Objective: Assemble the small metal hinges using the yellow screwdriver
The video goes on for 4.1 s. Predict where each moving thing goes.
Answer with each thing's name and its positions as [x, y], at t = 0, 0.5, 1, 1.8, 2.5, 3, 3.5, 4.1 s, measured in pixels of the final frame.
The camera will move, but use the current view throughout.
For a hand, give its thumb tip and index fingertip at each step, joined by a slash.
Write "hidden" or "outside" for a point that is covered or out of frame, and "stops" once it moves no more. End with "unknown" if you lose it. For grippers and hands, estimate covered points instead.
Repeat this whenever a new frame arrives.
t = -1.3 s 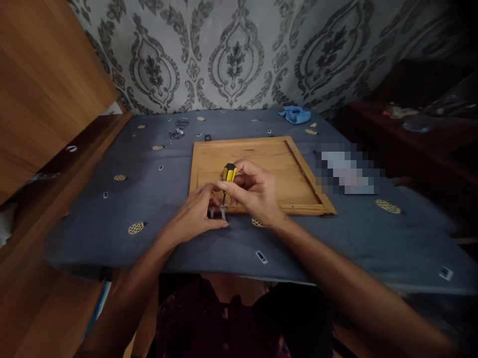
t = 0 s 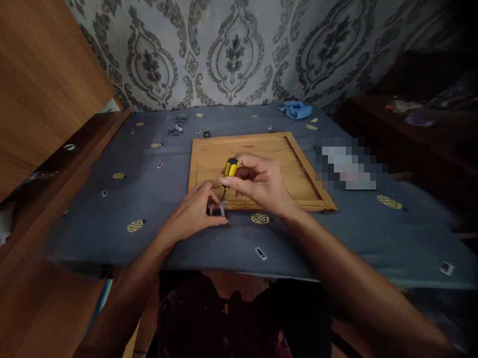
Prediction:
yellow and black screwdriver: [229, 176] [238, 166] [232, 171] stops
right hand: [215, 184]/[232, 181] [223, 166]/[238, 166] [218, 172]/[234, 173] [220, 180]/[230, 178] [218, 171]/[241, 175] [216, 177]/[236, 181] [212, 177]/[237, 180] [217, 179]/[231, 180]

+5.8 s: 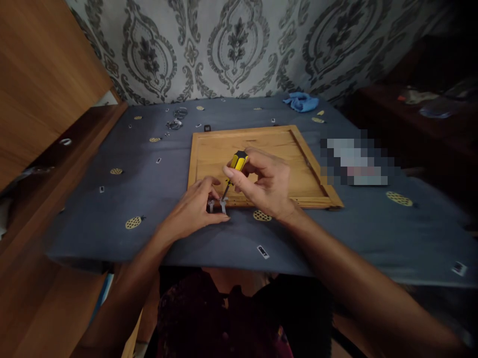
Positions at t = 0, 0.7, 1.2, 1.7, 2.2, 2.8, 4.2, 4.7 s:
right hand: [221, 168]/[238, 181] [217, 177]/[236, 177] [216, 172]/[239, 178] [225, 162]/[245, 174] [221, 166]/[240, 177] [222, 173]/[232, 172] [221, 169]/[238, 175] [220, 175]/[233, 176]

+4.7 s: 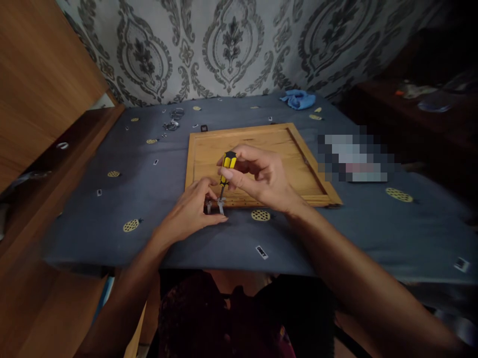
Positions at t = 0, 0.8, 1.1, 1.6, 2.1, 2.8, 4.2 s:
yellow and black screwdriver: [227, 169] [241, 161] [232, 168] [229, 170] [228, 171] [238, 162] [232, 171]
right hand: [214, 176]/[228, 177] [222, 161]/[247, 169] [214, 169]/[238, 174] [212, 174]/[236, 179] [210, 175]/[237, 180] [218, 164]/[239, 170] [209, 179]/[238, 180]

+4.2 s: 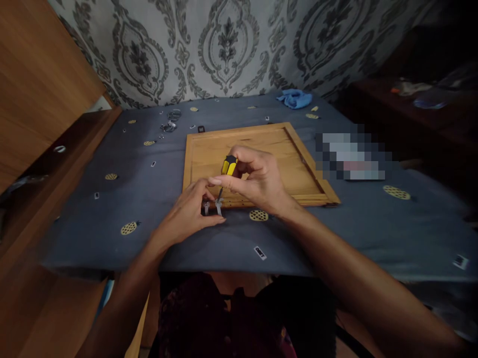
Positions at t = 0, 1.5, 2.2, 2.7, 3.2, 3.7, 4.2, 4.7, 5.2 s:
right hand: [204, 181]/[234, 181] [208, 169]/[236, 175] [207, 177]/[227, 178] [207, 177]/[230, 181] [207, 176]/[231, 181] [210, 168]/[235, 177] [211, 168]/[231, 179] [209, 175]/[228, 183] [213, 162]/[235, 173]

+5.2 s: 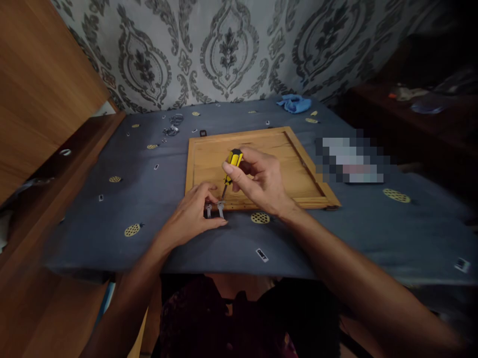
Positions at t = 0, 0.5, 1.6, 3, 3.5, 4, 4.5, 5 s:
left hand: [225, 220]/[219, 193] [225, 220]/[219, 196] [229, 223]/[222, 197] [214, 205]/[210, 181] [169, 150]/[166, 147] [166, 145]/[162, 141] [165, 145]/[160, 140] [161, 144]/[162, 144]

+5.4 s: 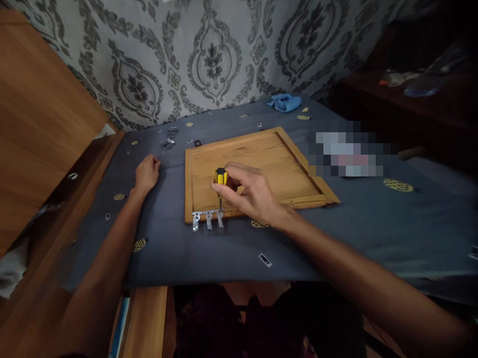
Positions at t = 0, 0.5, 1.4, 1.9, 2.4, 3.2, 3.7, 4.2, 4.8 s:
left hand: [159, 163]/[161, 165] [209, 206]/[206, 212] [225, 236]/[228, 240] [225, 235]/[227, 239] [211, 213]/[215, 216] [221, 208]/[219, 216] [226, 205]/[223, 203] [226, 203]/[219, 209] [206, 247]/[212, 236]

